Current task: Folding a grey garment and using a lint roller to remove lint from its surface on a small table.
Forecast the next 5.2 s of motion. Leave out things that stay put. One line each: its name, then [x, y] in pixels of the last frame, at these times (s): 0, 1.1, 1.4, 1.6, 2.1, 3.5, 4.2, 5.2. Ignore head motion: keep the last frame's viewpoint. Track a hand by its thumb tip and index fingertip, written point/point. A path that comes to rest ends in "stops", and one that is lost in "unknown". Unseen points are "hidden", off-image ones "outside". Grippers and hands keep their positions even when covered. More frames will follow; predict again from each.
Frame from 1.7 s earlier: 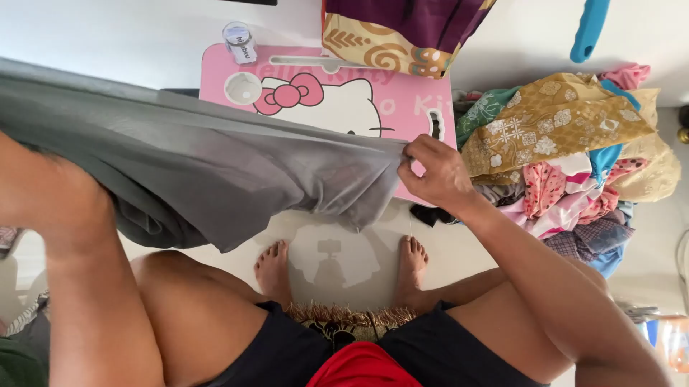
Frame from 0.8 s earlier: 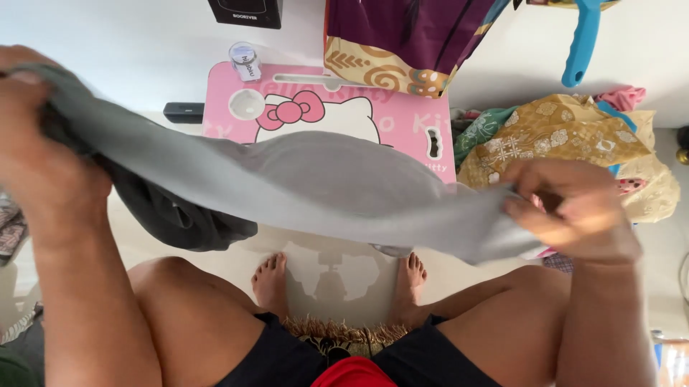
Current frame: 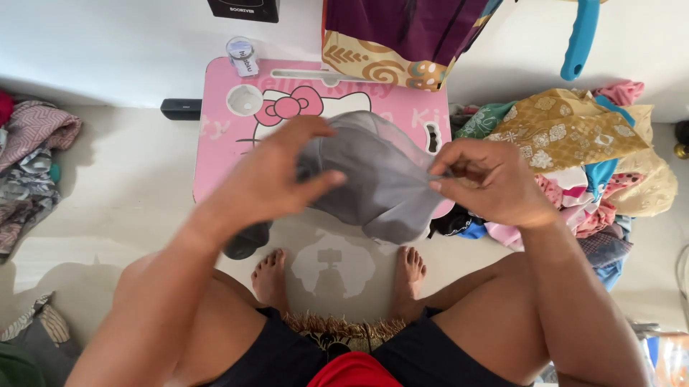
grey garment: [355, 181] [344, 196] [345, 199] [349, 199] [331, 188] [308, 176] [312, 170] [324, 175]
left hand: [335, 179]/[331, 132] [339, 146]/[351, 140] [340, 155]/[354, 150] [339, 150]/[352, 147] [321, 134]/[332, 128] [263, 107]/[270, 97] [253, 99]/[260, 92] [277, 127]/[280, 117]
right hand: [439, 187]/[435, 176] [400, 173]/[395, 188] [377, 167]/[403, 171] [390, 154]/[400, 161] [394, 154]/[383, 162] [397, 176]/[410, 174] [405, 170]/[413, 170] [444, 155]/[450, 136]

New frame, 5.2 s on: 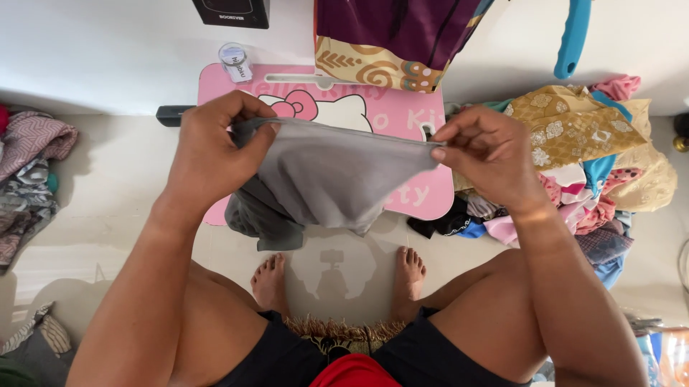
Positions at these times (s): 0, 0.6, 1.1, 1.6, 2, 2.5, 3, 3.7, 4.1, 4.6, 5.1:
grey garment: [318, 177] [331, 187] [280, 193] [286, 189] [280, 189] stops
left hand: [269, 130]/[272, 120] [285, 80]/[315, 89] [341, 143]/[311, 87] [364, 160]/[364, 120] [368, 164]/[369, 156] [363, 160]/[364, 154] [358, 158]/[363, 148] [363, 153]/[364, 147] stops
right hand: [437, 154]/[442, 136] [403, 142]/[399, 129] [348, 147]/[348, 178] [375, 158]/[373, 161] [382, 159]/[376, 160] [383, 152]/[376, 137] [385, 152]/[384, 132] [388, 149]/[383, 142] [382, 152]/[384, 139] [378, 153]/[381, 144] [376, 155]/[375, 146]

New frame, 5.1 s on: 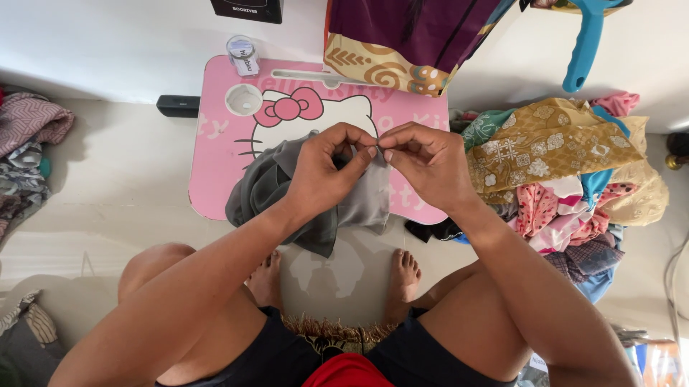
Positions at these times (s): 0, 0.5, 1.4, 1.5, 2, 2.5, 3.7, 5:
left hand: [370, 150]/[373, 144] [368, 146]/[371, 142] [371, 149]/[369, 131] [374, 152]/[371, 131] [372, 164]/[380, 146] [375, 163]/[381, 151] [374, 167]/[376, 161] [372, 169]/[376, 165]
right hand: [385, 154]/[385, 145] [380, 156]/[383, 146] [370, 156]/[375, 153] [374, 155]/[381, 150] [387, 165]/[391, 161] [386, 167]/[392, 162] [385, 171]/[389, 158] [386, 169]/[389, 166]

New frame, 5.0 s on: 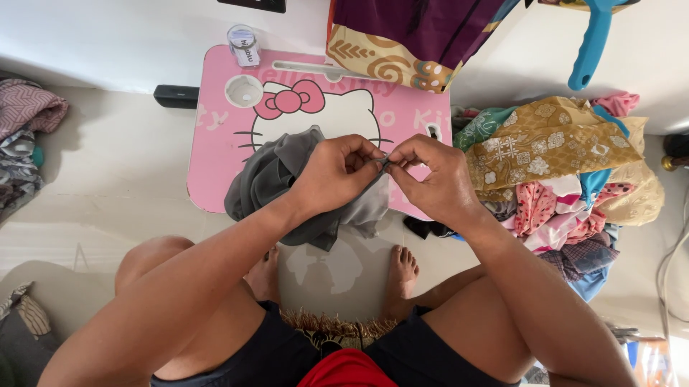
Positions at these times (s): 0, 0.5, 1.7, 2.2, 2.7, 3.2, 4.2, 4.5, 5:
grey garment: [286, 181] [287, 181] [289, 178] [289, 179] [288, 181] [288, 182] [288, 181] [293, 181] [329, 209]
right hand: [389, 165]/[392, 162] [391, 168]/[393, 161] [386, 164]/[394, 159] [389, 161]/[397, 163] [392, 168]/[398, 170] [395, 168]/[392, 161] [391, 168]/[396, 167] [411, 169]/[416, 166] [438, 174]/[446, 170]

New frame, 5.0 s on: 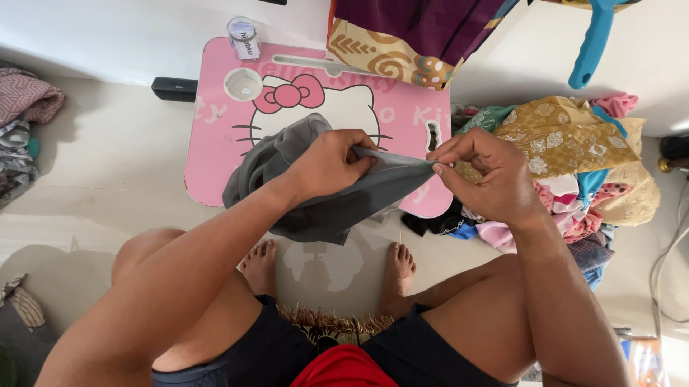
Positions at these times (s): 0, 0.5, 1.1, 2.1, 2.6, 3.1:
grey garment: [328, 202] [344, 191] [375, 185] [373, 170] [373, 172] [372, 164]
left hand: [367, 161]/[374, 152] [333, 140]/[334, 134] [296, 128]/[302, 114] [190, 137]/[191, 135] [182, 133]/[197, 112] [189, 114]/[197, 103]
right hand: [437, 167]/[445, 163] [500, 168]/[491, 163] [608, 190]/[605, 187] [602, 114]/[596, 106] [626, 103]/[623, 89] [638, 106]/[632, 89]

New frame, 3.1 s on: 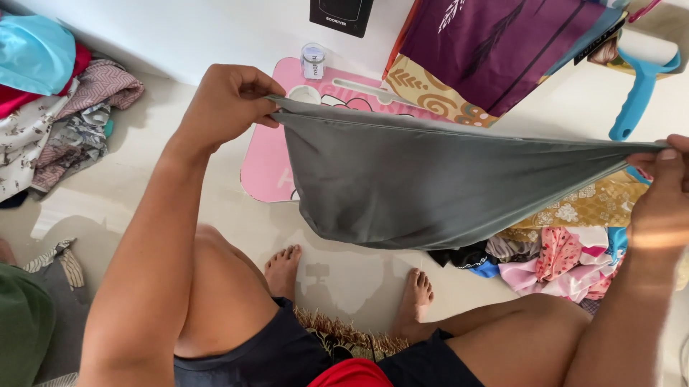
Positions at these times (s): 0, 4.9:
grey garment: [420, 174] [363, 235]
left hand: [273, 107]/[281, 98] [163, 119]/[183, 99]
right hand: [678, 156]/[673, 140] [659, 276]/[656, 285]

